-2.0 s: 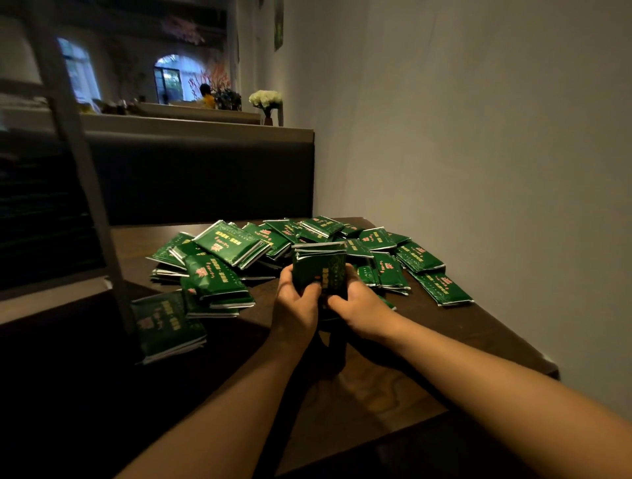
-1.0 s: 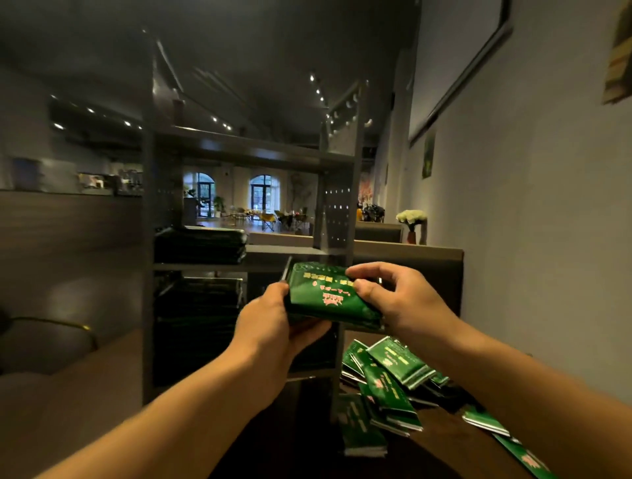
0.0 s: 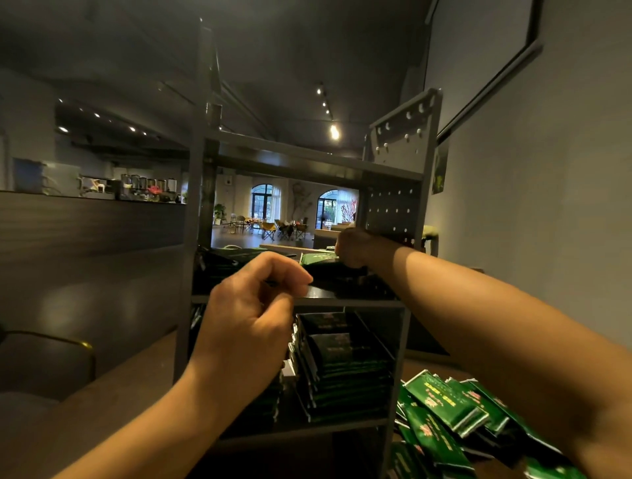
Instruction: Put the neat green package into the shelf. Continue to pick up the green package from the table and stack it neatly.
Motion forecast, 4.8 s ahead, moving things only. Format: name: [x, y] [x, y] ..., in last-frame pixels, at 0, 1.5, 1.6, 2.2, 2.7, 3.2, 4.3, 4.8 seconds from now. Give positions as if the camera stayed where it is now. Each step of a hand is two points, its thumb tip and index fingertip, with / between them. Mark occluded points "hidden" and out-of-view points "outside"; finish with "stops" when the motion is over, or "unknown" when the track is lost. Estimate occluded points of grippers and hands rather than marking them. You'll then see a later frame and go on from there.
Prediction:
stack of green packets: [331, 269] [316, 277] [336, 285] [336, 285] hidden hidden hidden hidden
left hand: [290, 299]/[316, 286] [287, 307]/[303, 288] [309, 345]/[326, 332] outside outside/[328, 473] outside outside outside
right hand: [345, 256]/[344, 253] [327, 256]/[304, 245] [337, 266]/[317, 259] [452, 427]/[429, 415] [433, 469]/[423, 471] [414, 457]/[408, 462] [456, 466]/[448, 460] outside/[444, 466]

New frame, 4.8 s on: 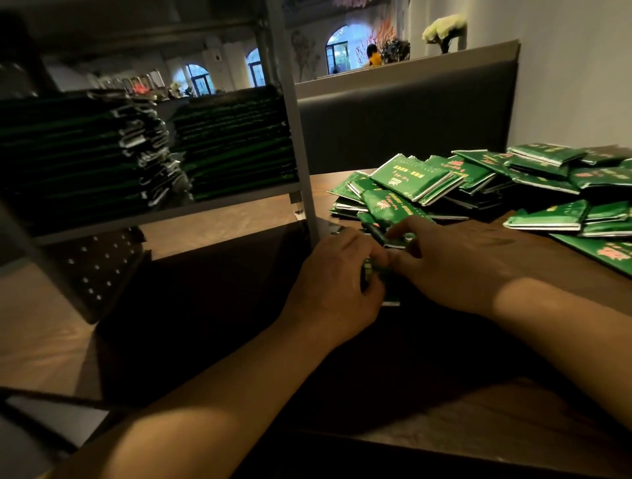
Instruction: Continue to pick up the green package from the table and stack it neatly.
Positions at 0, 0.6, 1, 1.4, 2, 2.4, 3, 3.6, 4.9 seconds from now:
green packet: [383, 286] [383, 286] [383, 286] [371, 275] [358, 279] [396, 296] hidden hidden hidden
bundle of green packets: [393, 209] [428, 190] [422, 215] [428, 228] [398, 261] [396, 268] [413, 220] [452, 232] [460, 212]
green packet: [545, 217] [545, 217] [545, 217] [545, 217] [545, 217] [545, 217] [545, 217] hidden [486, 155]
left hand: [382, 272]/[389, 259] [355, 237]/[362, 225] [389, 256]/[372, 276] [379, 262]/[348, 232] [347, 232]/[357, 235] [403, 270]/[372, 220] [418, 230]/[401, 185] [466, 209]/[452, 179] [470, 192]/[444, 162]
right hand: [380, 243]/[383, 224] [442, 176]/[437, 168] [435, 194]/[426, 201] [435, 200]/[427, 206] [397, 222]/[398, 226] [396, 230]/[406, 227] [421, 190]/[449, 119] [518, 150]/[496, 140] [509, 203]/[494, 196]

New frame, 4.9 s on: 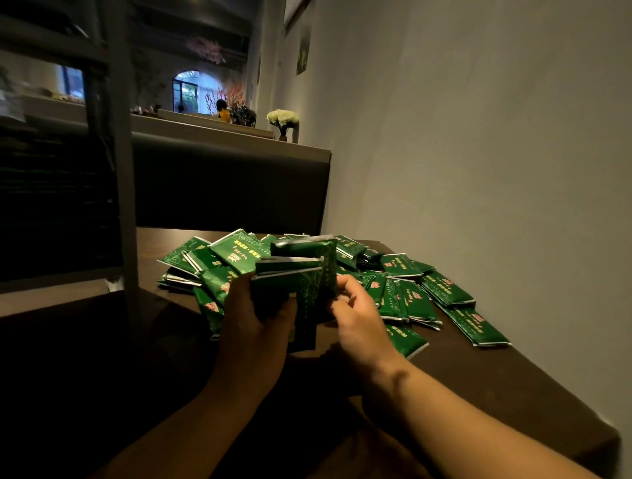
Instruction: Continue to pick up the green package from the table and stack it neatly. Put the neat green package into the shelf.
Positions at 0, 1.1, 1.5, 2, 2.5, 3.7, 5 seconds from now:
bundle of green packets: [288, 301] [316, 336] [309, 320] [316, 309] [313, 308] hidden outside
green packet: [405, 340] [383, 353] [348, 292] hidden hidden hidden hidden
left hand: [296, 293]/[278, 268] [316, 332]/[317, 306] [312, 321]/[305, 289] [313, 320]/[279, 261] [309, 324]/[301, 291] unknown
right hand: [322, 298]/[312, 291] [369, 340]/[395, 308] [333, 305]/[329, 292] [308, 330]/[323, 287] [302, 340]/[316, 301] outside [64, 93]/[30, 55]

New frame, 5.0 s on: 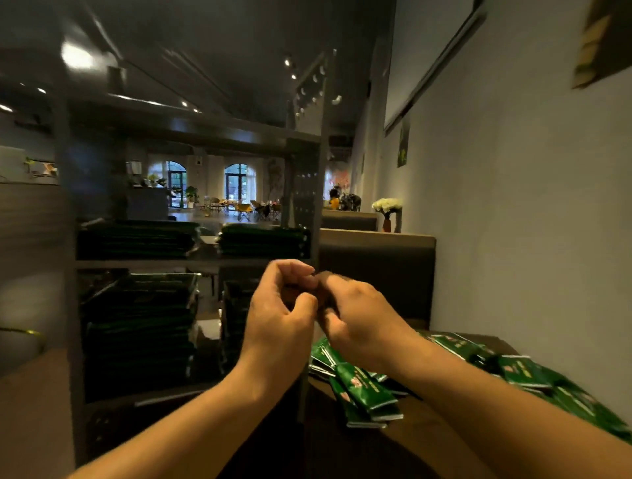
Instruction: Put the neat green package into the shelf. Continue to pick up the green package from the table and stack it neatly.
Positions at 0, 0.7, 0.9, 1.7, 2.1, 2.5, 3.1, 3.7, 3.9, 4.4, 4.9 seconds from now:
bundle of green packets: outside outside outside outside [507, 447] [465, 422] [469, 426] [477, 425] [473, 421] [461, 415] [466, 422]
green packet: [592, 415] [592, 415] [592, 415] [592, 415] [592, 415] [590, 418] [587, 422] [517, 401] [497, 413] hidden hidden
left hand: [309, 296]/[316, 272] [499, 419]/[503, 407] [502, 429]/[506, 418] [499, 450]/[506, 441] [508, 430]/[499, 424] [460, 407]/[467, 405] [466, 411]/[473, 409] [482, 412]/[475, 401] [476, 408]/[470, 395] [465, 403]/[424, 363] [464, 412]/[447, 383]
right hand: [316, 307]/[303, 290] [536, 431]/[519, 420] [597, 440]/[579, 425] outside [505, 429]/[500, 414] [562, 387]/[558, 372] [604, 448]/[602, 431] [530, 407]/[525, 385] [497, 410]/[486, 394] [529, 364]/[537, 361] [524, 386]/[562, 380]

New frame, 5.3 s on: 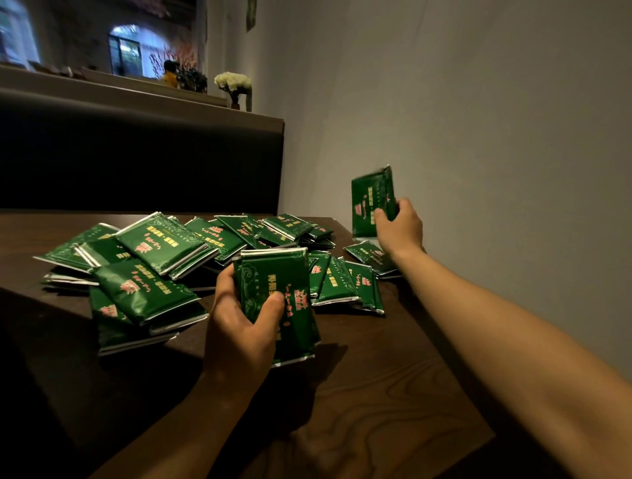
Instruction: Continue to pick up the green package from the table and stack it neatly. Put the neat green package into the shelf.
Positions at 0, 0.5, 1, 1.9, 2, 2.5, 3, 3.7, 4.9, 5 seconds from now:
bundle of green packets: [278, 304] [276, 296] [286, 282] [291, 295] [290, 293] [266, 285] [110, 252] hidden outside outside
green packet: [373, 202] [306, 237] [302, 258] hidden hidden hidden hidden hidden hidden hidden
left hand: [276, 292]/[261, 269] [276, 287]/[260, 258] [272, 289]/[259, 243] [282, 314]/[262, 260] [282, 315]/[267, 267] [275, 299]/[243, 281] [140, 270]/[142, 260] unknown
right hand: [381, 208]/[386, 206] [311, 262]/[313, 250] [306, 296]/[301, 273] [289, 316]/[289, 276] [284, 319]/[279, 289] [274, 311]/[297, 275] [125, 360]/[129, 257] unknown

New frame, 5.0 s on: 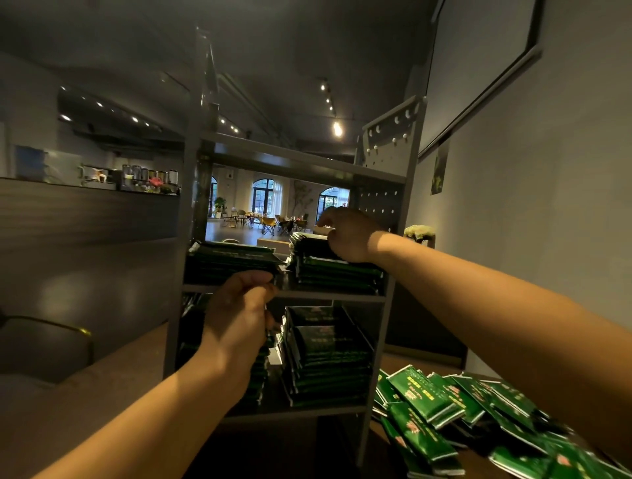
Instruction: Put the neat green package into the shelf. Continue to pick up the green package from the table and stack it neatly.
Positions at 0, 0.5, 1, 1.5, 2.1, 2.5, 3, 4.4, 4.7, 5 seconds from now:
green packet: [420, 433] [420, 433] [420, 433] [420, 433] [425, 435] [444, 411] outside [470, 460] [451, 441] [446, 435]
bunch of green packets: hidden hidden hidden hidden hidden hidden hidden outside [522, 465] [515, 440]
left hand: [269, 288]/[277, 279] [391, 344]/[403, 330] [435, 429]/[446, 417] [432, 439]/[397, 398] [420, 429]/[392, 401] [433, 408]/[431, 397] [502, 475]/[503, 452] [471, 449]/[472, 433] [451, 435]/[444, 413] [449, 430]/[444, 411]
right hand: [333, 234]/[316, 221] [434, 334]/[421, 344] [508, 445]/[494, 446] [531, 441]/[525, 427] [515, 444]/[512, 418] [545, 444]/[532, 420] [504, 453]/[509, 417] outside/[524, 448] [515, 466]/[520, 461] [514, 454]/[512, 440]

